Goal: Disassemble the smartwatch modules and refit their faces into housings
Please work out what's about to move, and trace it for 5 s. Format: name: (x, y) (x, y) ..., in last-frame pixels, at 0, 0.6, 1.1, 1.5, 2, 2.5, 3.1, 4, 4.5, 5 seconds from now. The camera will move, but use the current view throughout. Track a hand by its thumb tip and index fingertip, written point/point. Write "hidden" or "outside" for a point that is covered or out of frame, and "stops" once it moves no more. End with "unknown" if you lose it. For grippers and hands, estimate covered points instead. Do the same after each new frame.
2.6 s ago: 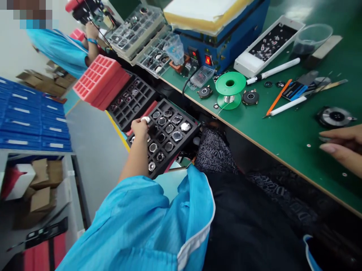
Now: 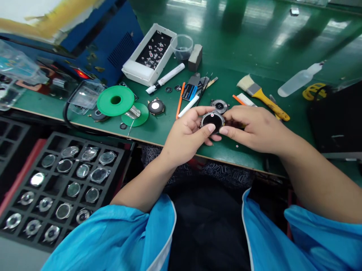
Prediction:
left hand: (221, 125)/(215, 111) (218, 123)/(214, 108) (211, 130)/(214, 106) (214, 129)/(216, 104) (214, 129)/(216, 104) (216, 129)/(218, 103) (220, 130)/(218, 103) (221, 139)/(231, 117) (221, 137)/(229, 117) (224, 138)/(229, 116)
right hand: (220, 130)/(228, 132) (222, 129)/(220, 126) (223, 127)/(220, 124) (224, 126)/(217, 116) (226, 125)/(215, 114) (224, 122)/(215, 114) (222, 122)/(214, 113) (220, 133)/(211, 133) (223, 127)/(223, 138) (220, 128)/(220, 136)

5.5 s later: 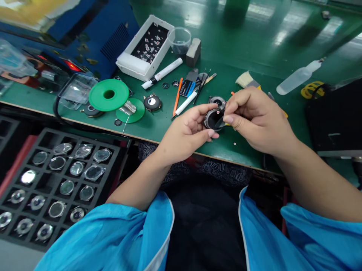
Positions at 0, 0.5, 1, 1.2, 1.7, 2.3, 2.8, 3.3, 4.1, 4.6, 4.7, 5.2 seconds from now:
round smartwatch module with black face and silver rim: (214, 120) (210, 115) (211, 118) (211, 119) (212, 119) (212, 119) (212, 120) (211, 122) (216, 130) stops
clear round protective film: (219, 123) (215, 120) (214, 121) (215, 122) (215, 122) (214, 122) (213, 123) (213, 122) (217, 130) stops
left hand: (219, 133)/(220, 108) (218, 130)/(213, 97) (221, 133)/(219, 101) (224, 135)/(220, 101) (225, 135)/(222, 102) (225, 134)/(221, 102) (225, 136)/(222, 104) (219, 128)/(218, 104) (218, 138)/(226, 112) stops
right hand: (221, 118)/(227, 117) (215, 121)/(225, 119) (214, 124)/(225, 119) (212, 123)/(226, 120) (218, 123)/(226, 122) (218, 123)/(226, 122) (216, 121)/(224, 122) (218, 118)/(224, 114) (222, 128)/(222, 125) (222, 128)/(224, 126) (222, 128)/(224, 125) (215, 127)/(221, 124)

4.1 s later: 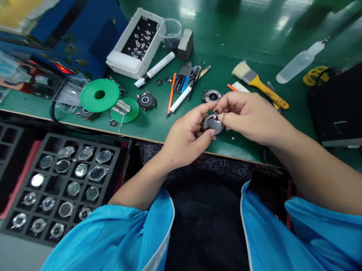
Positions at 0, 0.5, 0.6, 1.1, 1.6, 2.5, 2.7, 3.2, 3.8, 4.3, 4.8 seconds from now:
right hand: (219, 123)/(218, 120) (219, 123)/(220, 120) (219, 123)/(220, 120) (211, 122)/(217, 118) (216, 121)/(214, 117) (218, 119)/(219, 121) (217, 120)/(220, 121) (218, 119)/(219, 121) (218, 118)/(216, 115) (216, 119)/(215, 115) (218, 117)/(216, 115)

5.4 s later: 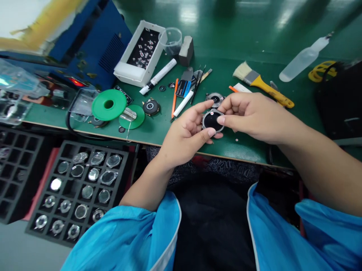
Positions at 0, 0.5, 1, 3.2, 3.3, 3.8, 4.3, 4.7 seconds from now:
round smartwatch module with black face and silver rim: (213, 121) (216, 122) (216, 123) (210, 115) stops
clear round protective film: (214, 121) (217, 122) (216, 123) (217, 112) (215, 110) (217, 109) (217, 107) (217, 106)
left hand: (222, 133)/(218, 102) (224, 143)/(222, 104) (225, 144)/(221, 105) (220, 126)/(215, 97) (218, 124)/(211, 98) (218, 127)/(210, 101) stops
right hand: (210, 124)/(218, 120) (216, 117)/(216, 116) (212, 118)/(217, 117) (229, 111)/(224, 106) (226, 108)/(221, 107) (219, 112)/(220, 102) (220, 111)/(223, 106) (219, 111)/(223, 107)

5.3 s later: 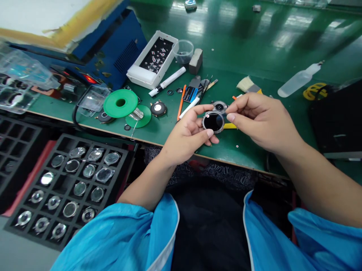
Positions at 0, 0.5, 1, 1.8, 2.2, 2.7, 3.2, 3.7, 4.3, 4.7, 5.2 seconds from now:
round smartwatch module with black face and silver rim: (213, 122) (213, 122) (213, 122) (213, 123) (213, 123) (214, 124) (213, 124) (208, 125) (206, 126) (208, 124) (210, 125)
clear round protective film: (222, 114) (222, 114) (221, 114) (222, 115) (222, 115) (222, 117) (223, 126) (221, 131) stops
left hand: (220, 132)/(213, 108) (219, 131)/(213, 108) (218, 131)/(213, 108) (218, 132)/(213, 109) (219, 132)/(213, 109) (219, 132)/(214, 110) (218, 131)/(212, 112) (214, 120)/(206, 115) (209, 120)/(205, 115) (213, 124)/(209, 113) (213, 128)/(211, 113)
right hand: (225, 118)/(227, 116) (224, 119)/(227, 117) (224, 119)/(227, 116) (224, 119)/(226, 117) (225, 119)/(227, 118) (223, 120)/(227, 118) (225, 123)/(226, 123) (222, 128)/(224, 129) stops

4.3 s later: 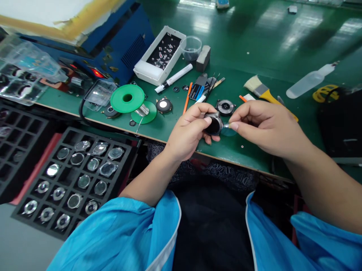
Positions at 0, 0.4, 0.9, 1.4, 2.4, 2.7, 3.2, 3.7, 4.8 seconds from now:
left hand: (216, 119)/(211, 113) (219, 123)/(215, 112) (219, 127)/(217, 111) (219, 128)/(218, 111) (219, 126)/(219, 112) (219, 126)/(219, 112) (221, 116)/(218, 115) (218, 123)/(219, 114) (217, 129)/(222, 112)

